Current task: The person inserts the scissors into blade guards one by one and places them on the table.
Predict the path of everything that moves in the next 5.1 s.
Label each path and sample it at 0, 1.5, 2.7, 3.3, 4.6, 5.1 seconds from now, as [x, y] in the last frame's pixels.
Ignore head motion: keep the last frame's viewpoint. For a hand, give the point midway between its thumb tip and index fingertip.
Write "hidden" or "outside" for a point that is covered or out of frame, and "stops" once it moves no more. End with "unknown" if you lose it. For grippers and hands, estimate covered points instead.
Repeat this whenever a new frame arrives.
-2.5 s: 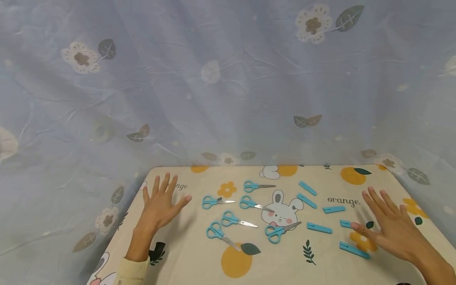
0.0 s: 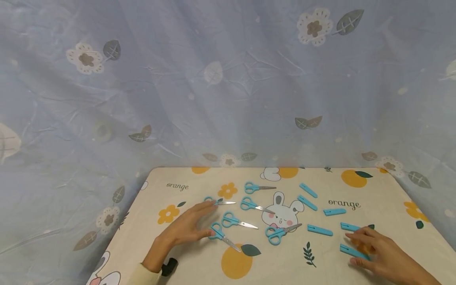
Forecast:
blue-handled scissors: [224, 238] [222, 237] [221, 238] [226, 235] [219, 213] [220, 206]
blue blade guard: [354, 253] [353, 253] [352, 253] [352, 249] [346, 238] [338, 230]
left hand: [215, 219] [222, 229] [219, 235] [221, 232] [213, 205] [214, 199]
right hand: [344, 248] [347, 256] [345, 255] [345, 249] [340, 236] [330, 227]

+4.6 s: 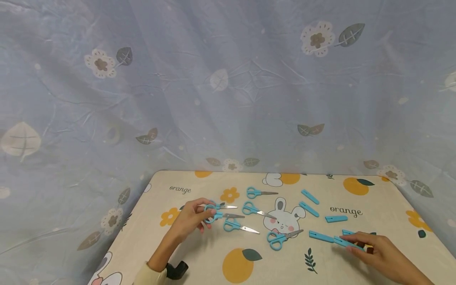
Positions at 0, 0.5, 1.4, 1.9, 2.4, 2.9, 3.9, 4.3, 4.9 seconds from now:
blue-handled scissors: [222, 216] [223, 209] [228, 204] [233, 204] [236, 205] [239, 204] [245, 201] [248, 202] [252, 203]
blue blade guard: [348, 244] [339, 235] [327, 223] [319, 217] [315, 213] [310, 210] [301, 208] [296, 207] [294, 207]
left hand: [215, 208] [217, 202] [221, 196] [226, 197] [229, 197] [232, 196] [238, 194] [240, 194] [245, 195]
right hand: [342, 242] [332, 232] [320, 220] [313, 214] [308, 211] [304, 208] [295, 207] [291, 206] [290, 206]

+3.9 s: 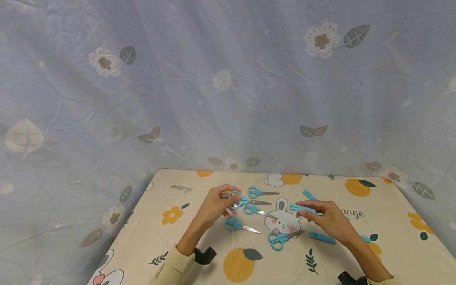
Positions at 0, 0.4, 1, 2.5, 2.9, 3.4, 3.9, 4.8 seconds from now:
blue-handled scissors: [247, 201] [250, 202] [254, 203] [260, 205] [262, 206] [264, 210] stops
blue blade guard: [303, 209] [298, 208] [296, 208] [289, 209] [287, 210] [284, 212] stops
left hand: [240, 194] [242, 194] [247, 195] [253, 197] [255, 198] [256, 201] stops
right hand: [297, 207] [293, 207] [291, 206] [283, 208] [281, 208] [278, 209] stops

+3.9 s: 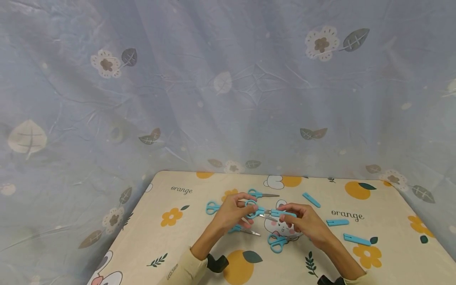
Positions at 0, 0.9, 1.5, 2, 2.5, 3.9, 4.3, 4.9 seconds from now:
blue-handled scissors: [264, 211] [265, 213] [265, 213] [265, 212] [266, 212] [267, 213] [263, 213] [252, 216]
blue blade guard: [284, 214] [283, 214] [282, 215] [282, 214] [282, 214] [283, 216] [280, 214] [268, 218]
left hand: [257, 204] [258, 205] [258, 206] [259, 205] [259, 205] [260, 208] [258, 205] [246, 208]
right hand: [278, 212] [277, 213] [275, 213] [275, 211] [274, 211] [271, 211] [274, 211] [286, 217]

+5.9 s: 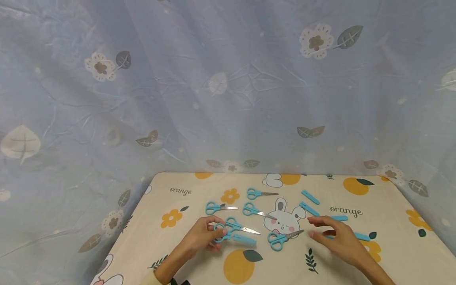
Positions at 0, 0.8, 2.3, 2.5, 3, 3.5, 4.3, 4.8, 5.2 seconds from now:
blue-handled scissors: [229, 235] [225, 241] stops
blue blade guard: [244, 239] [239, 246] stops
left hand: [226, 227] [223, 235] [217, 219] [214, 210] [214, 201] [216, 200] [215, 205] [217, 205] [217, 209]
right hand: [306, 224] [313, 228] [326, 231] [325, 232] [324, 231] [317, 236] stops

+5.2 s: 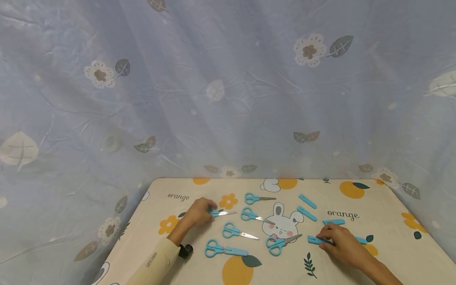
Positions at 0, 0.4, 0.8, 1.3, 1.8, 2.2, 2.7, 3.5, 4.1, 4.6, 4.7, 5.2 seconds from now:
blue-handled scissors: [219, 214] [220, 213] [221, 211] [220, 210] [220, 209] [226, 211] [238, 212] [240, 211] [242, 211] [245, 211] [246, 211] [250, 211]
blue blade guard: [320, 241] [319, 238] [319, 236] [319, 234] [319, 234] [317, 230] [313, 226] [305, 222] [302, 220] [300, 220] stops
left hand: [216, 214] [217, 215] [216, 210] [215, 206] [215, 206] [222, 208] [231, 207] [234, 206] [235, 206] [236, 206] [237, 206] [242, 207]
right hand: [315, 242] [314, 238] [316, 237] [315, 235] [315, 233] [313, 229] [309, 226] [302, 223] [299, 220] [297, 221] stops

